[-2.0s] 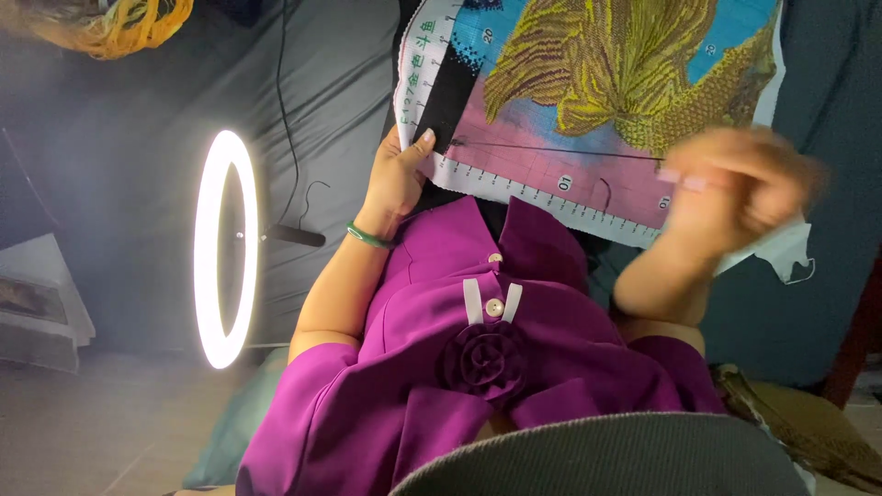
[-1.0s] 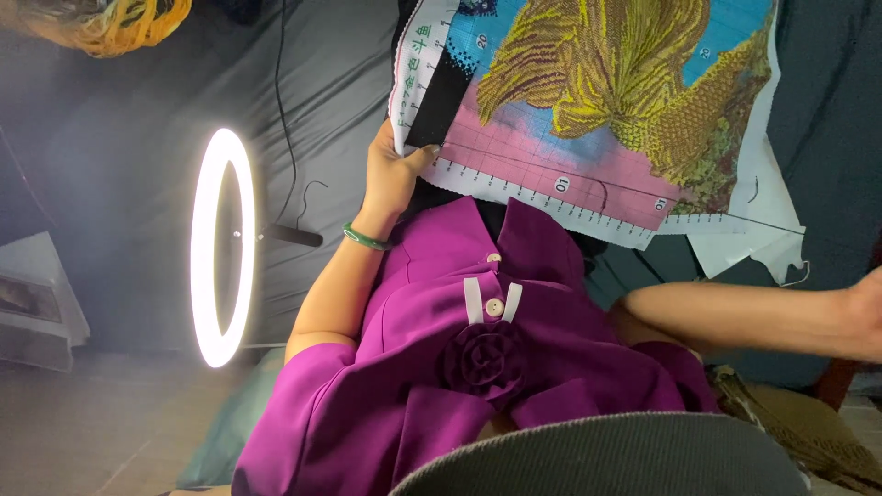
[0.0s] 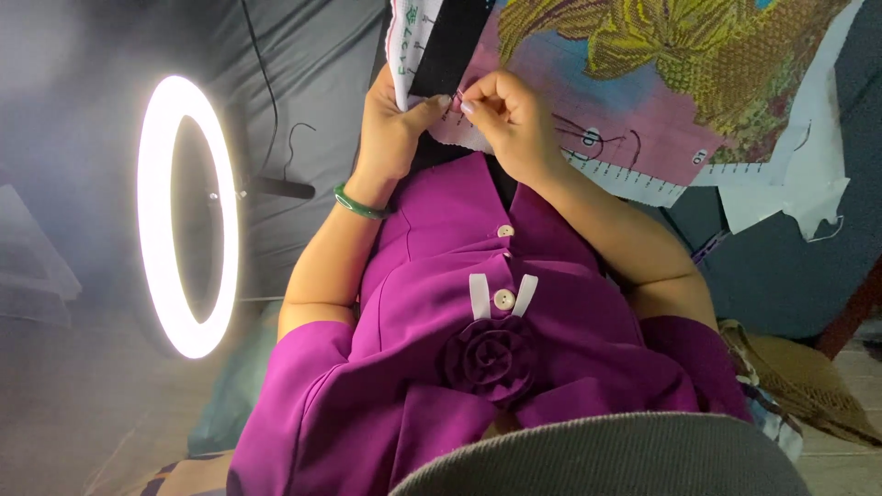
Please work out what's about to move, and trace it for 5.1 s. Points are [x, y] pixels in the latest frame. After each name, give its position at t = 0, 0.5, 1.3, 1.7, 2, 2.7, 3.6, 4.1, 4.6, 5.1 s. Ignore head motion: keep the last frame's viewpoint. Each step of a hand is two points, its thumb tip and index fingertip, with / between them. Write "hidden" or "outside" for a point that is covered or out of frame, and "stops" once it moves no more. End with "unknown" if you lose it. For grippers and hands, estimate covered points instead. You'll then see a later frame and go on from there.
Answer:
cross-stitch canvas with golden fish: [639, 11] [643, 8] [563, 116] [552, 179] [532, 189] [573, 44] outside outside stops
needle with dark thread: [459, 101] [460, 100] [436, 197] [434, 247] [424, 256] [428, 145] [460, 65] stops
left hand: [447, 98]/[440, 77] [447, 98]/[437, 73] [429, 201]/[419, 183] [420, 245]/[411, 232] [408, 260]/[400, 249] [425, 117]/[398, 87] [457, 58]/[441, 6] [456, 60]/[440, 14] [446, 56]/[435, 21] [457, 47]/[448, 18]
right hand: [465, 103]/[468, 107] [466, 102]/[470, 108] [443, 204]/[440, 201] [436, 248]/[433, 244] [425, 257]/[424, 254] [432, 150]/[425, 143] [468, 61]/[468, 58] [477, 59]/[472, 54] [480, 59]/[475, 55] [469, 56]/[473, 59]

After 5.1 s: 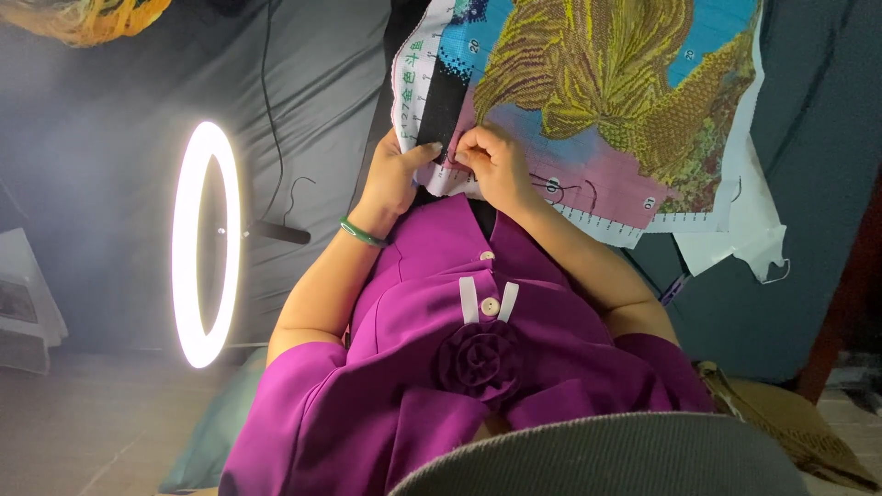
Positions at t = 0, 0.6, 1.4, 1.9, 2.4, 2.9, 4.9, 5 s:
needle with dark thread: [453, 154] [450, 158] [470, 154] [483, 152] [454, 154] [456, 154] [764, 173] [611, 148]
left hand: [447, 146]/[440, 126] [442, 163]/[435, 136] [438, 154]/[432, 126] stops
right hand: [457, 150]/[459, 153] [439, 146]/[450, 157] unknown

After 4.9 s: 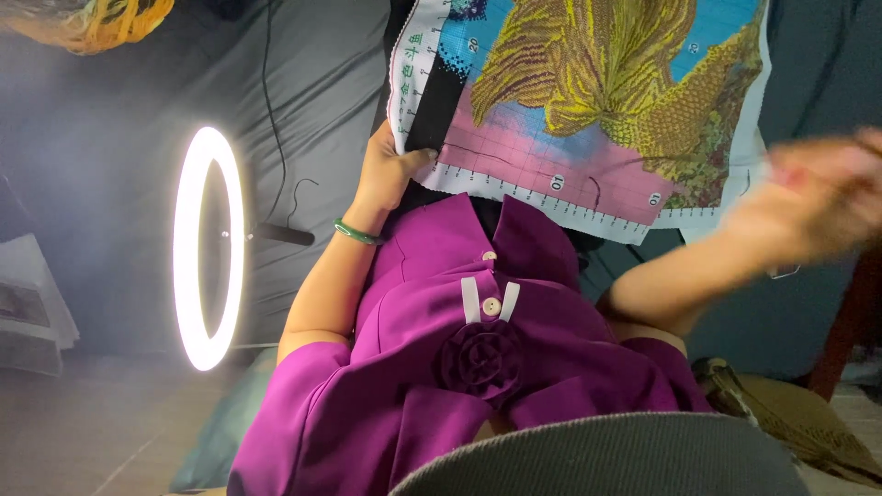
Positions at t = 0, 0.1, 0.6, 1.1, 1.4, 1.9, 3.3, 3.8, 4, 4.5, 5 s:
needle with dark thread: [765, 168] [609, 146] [451, 150] [450, 151] [450, 150] [455, 149] [812, 231] [488, 149] [456, 158] stops
left hand: [435, 156]/[426, 124] [433, 157]/[426, 124] [435, 157]/[431, 127] [437, 158]/[431, 128] [441, 145]/[433, 121] [449, 145]/[435, 124] [450, 155]/[442, 129] [445, 162]/[439, 138] stops
right hand: [831, 166]/[820, 161] [657, 121]/[655, 114] [458, 152]/[457, 146] [461, 152]/[456, 147] [459, 150]/[457, 146] [457, 147]/[463, 149] outside [508, 140]/[500, 143] [463, 157]/[462, 153] stops

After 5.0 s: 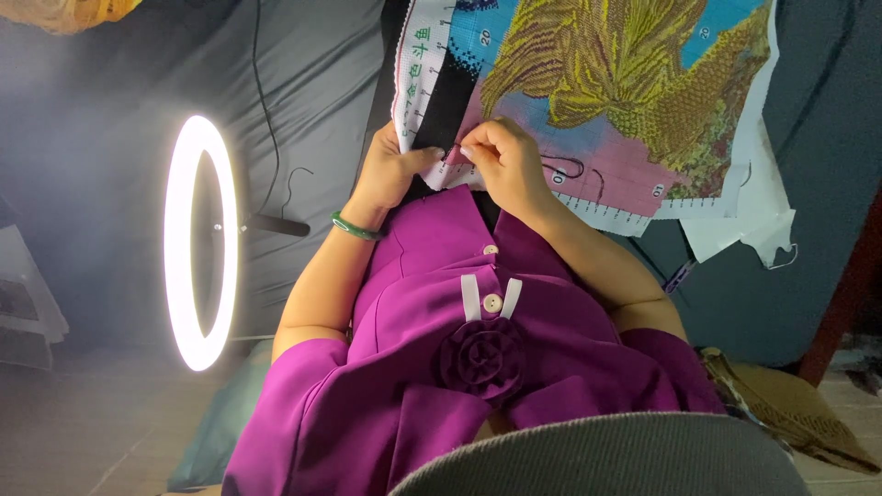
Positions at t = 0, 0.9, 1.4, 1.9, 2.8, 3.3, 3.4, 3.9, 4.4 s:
needle with dark thread: [459, 146] [453, 139] [594, 154] [827, 224] [464, 148] stops
right hand: [465, 146]/[464, 142] [452, 141]/[454, 122] [667, 167]/[678, 156] outside [478, 150]/[473, 143] [476, 149]/[472, 144] [477, 150]/[472, 147] [472, 148]/[471, 148] [469, 144]/[471, 146]

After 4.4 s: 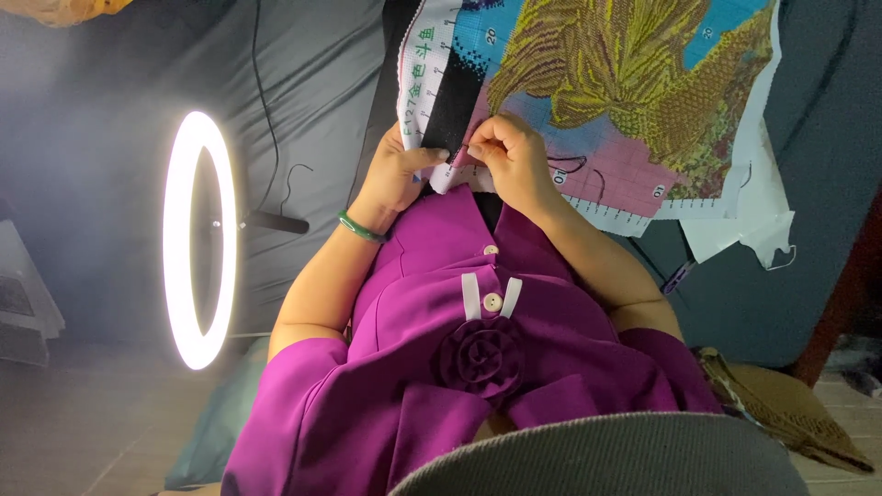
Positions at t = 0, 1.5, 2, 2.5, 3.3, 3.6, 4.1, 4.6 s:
cross-stitch canvas with golden fish: [609, 56] [610, 51] [609, 46] [606, 49] [607, 38] [607, 27] [611, 24] [622, 32]
needle with dark thread: [463, 149] [456, 150] [611, 153] [787, 156] [472, 137] [478, 124] [484, 119] [442, 109]
left hand: [455, 155]/[444, 121] [448, 154]/[441, 130] [435, 141]/[434, 110] [428, 142]/[425, 99] [357, 68]/[345, 81] [352, 95]/[319, 77] [416, 110]/[404, 79] [429, 122]/[421, 86]

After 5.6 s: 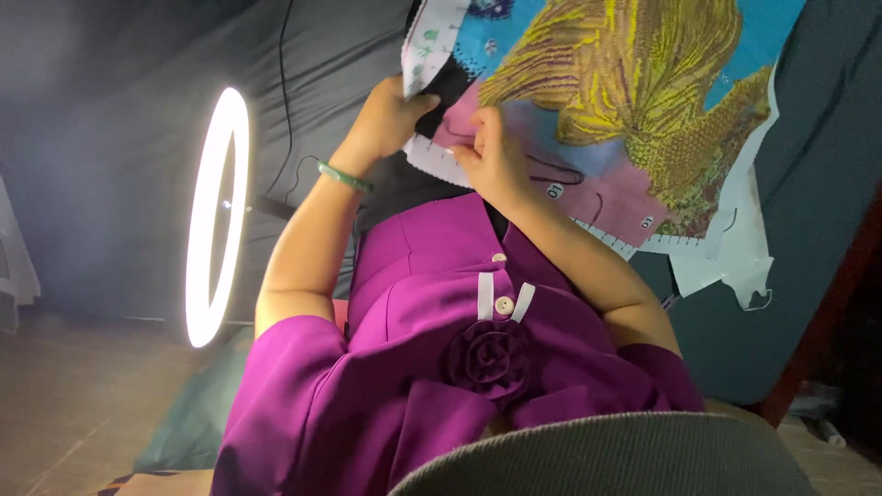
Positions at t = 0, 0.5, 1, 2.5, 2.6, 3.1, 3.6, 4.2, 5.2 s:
cross-stitch canvas with golden fish: [624, 77] [596, 70] [593, 72] [596, 72] [597, 72] [597, 73] [597, 74] [600, 74] [604, 73]
needle with dark thread: [452, 146] [433, 173] [460, 156] [444, 157] [444, 157] [447, 158] [448, 162] [444, 164] [455, 156]
left hand: [433, 98]/[411, 106] [414, 124]/[418, 135] [444, 155]/[413, 145] [432, 160]/[421, 138] [434, 160]/[425, 135] [435, 145]/[430, 130] [445, 153]/[435, 131] [447, 169]/[438, 147] [447, 153]/[438, 131]
right hand: [464, 147]/[475, 130] [436, 174]/[446, 171] [463, 158]/[467, 138] [455, 156]/[452, 156] [456, 156]/[453, 157] [456, 154]/[461, 160] [452, 155]/[460, 161] [442, 156]/[454, 172] [464, 154]/[467, 150]

